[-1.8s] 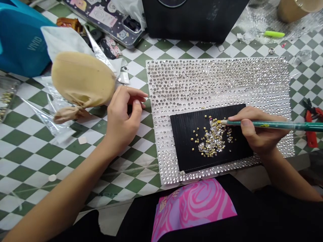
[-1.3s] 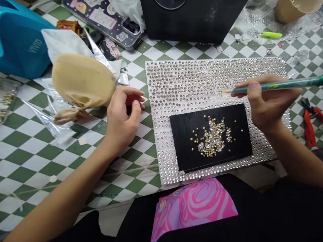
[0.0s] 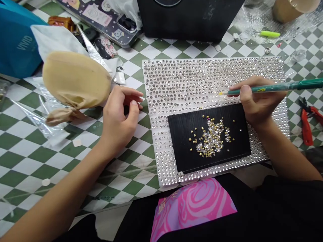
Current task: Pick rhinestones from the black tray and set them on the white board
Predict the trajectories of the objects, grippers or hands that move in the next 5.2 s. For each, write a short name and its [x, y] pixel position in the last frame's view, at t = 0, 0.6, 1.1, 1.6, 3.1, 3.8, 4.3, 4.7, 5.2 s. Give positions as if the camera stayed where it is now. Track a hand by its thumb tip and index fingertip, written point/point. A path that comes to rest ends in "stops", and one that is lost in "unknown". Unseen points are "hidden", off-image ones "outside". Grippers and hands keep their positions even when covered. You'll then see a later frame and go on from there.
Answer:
green rhinestone picker pencil with yellow tip: [272, 88] [272, 88] [264, 89] [269, 89] [276, 107] [273, 87] [270, 104] [267, 114] [272, 109]
right hand: [240, 87]/[231, 91] [241, 85]/[232, 89] [236, 88]/[227, 91] [239, 87]/[230, 88] [244, 106]/[237, 112] [241, 86]/[232, 93] [237, 103]/[231, 109] [232, 115]/[224, 121] [236, 111]/[229, 116]

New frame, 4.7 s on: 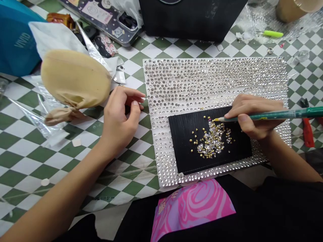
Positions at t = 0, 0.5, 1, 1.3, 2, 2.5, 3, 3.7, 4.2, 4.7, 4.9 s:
green rhinestone picker pencil with yellow tip: [270, 116] [275, 111] [273, 112] [274, 111] [275, 110] [273, 93] [277, 96] [270, 114] [279, 98] [268, 91] [270, 91]
right hand: [234, 116]/[225, 123] [238, 112]/[231, 117] [238, 113]/[231, 118] [240, 112]/[233, 117] [242, 106]/[234, 112] [239, 90]/[231, 94] [244, 96]/[234, 101] [235, 115]/[227, 123] [251, 91]/[240, 97] [233, 93]/[226, 94] [235, 92]/[228, 95]

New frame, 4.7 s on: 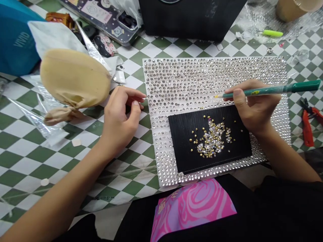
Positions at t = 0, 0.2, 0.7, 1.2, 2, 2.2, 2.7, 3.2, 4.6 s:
green rhinestone picker pencil with yellow tip: [267, 91] [270, 91] [269, 111] [267, 113] [270, 95] [266, 92] [264, 92] [270, 93] [282, 122]
right hand: [233, 92]/[226, 94] [235, 92]/[228, 95] [232, 114]/[225, 119] [226, 118]/[220, 121] [239, 93]/[229, 96] [235, 91]/[227, 93] [233, 92]/[225, 93] [236, 91]/[228, 93] [245, 118]/[245, 114]

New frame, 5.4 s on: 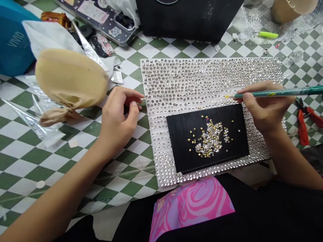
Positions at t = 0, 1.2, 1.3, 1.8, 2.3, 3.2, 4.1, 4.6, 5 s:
green rhinestone picker pencil with yellow tip: [278, 93] [285, 129] [285, 130] [285, 130] [288, 125] [280, 100] [277, 136] [288, 121] [286, 98]
right hand: [242, 95]/[239, 93] [254, 123]/[253, 120] [253, 124]/[252, 122] [255, 124]/[252, 122] [261, 120]/[259, 119] [245, 99]/[243, 94] [240, 130]/[242, 125] [256, 114]/[255, 110] [252, 96]/[248, 93]

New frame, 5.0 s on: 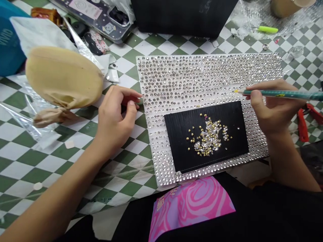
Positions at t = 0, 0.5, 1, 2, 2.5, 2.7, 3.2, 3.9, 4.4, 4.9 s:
green rhinestone picker pencil with yellow tip: [286, 94] [283, 97] [280, 115] [279, 91] [278, 95] [279, 107] [270, 124] [288, 87] [282, 94] [288, 111]
right hand: [251, 93]/[248, 90] [247, 96]/[243, 92] [244, 114]/[243, 112] [246, 92]/[242, 91] [245, 96]/[242, 94] [244, 107]/[242, 104] [231, 124]/[229, 120] [262, 87]/[257, 88] [248, 95]/[245, 93] [257, 108]/[255, 105]

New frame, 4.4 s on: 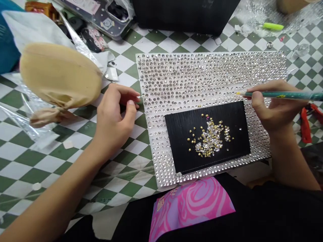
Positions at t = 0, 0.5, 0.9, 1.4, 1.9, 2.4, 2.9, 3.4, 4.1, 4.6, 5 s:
green rhinestone picker pencil with yellow tip: [288, 95] [294, 113] [278, 130] [298, 102] [295, 81] [292, 76] [293, 78] [300, 94] [301, 121] [286, 134] [284, 136]
right hand: [252, 95]/[248, 93] [260, 109]/[259, 105] [239, 127]/[237, 120] [265, 99]/[262, 98] [260, 85]/[257, 86] [258, 84]/[257, 83] [258, 84]/[258, 84] [257, 96]/[255, 90] [252, 115]/[255, 106] [244, 129]/[243, 124] [241, 128]/[238, 124]

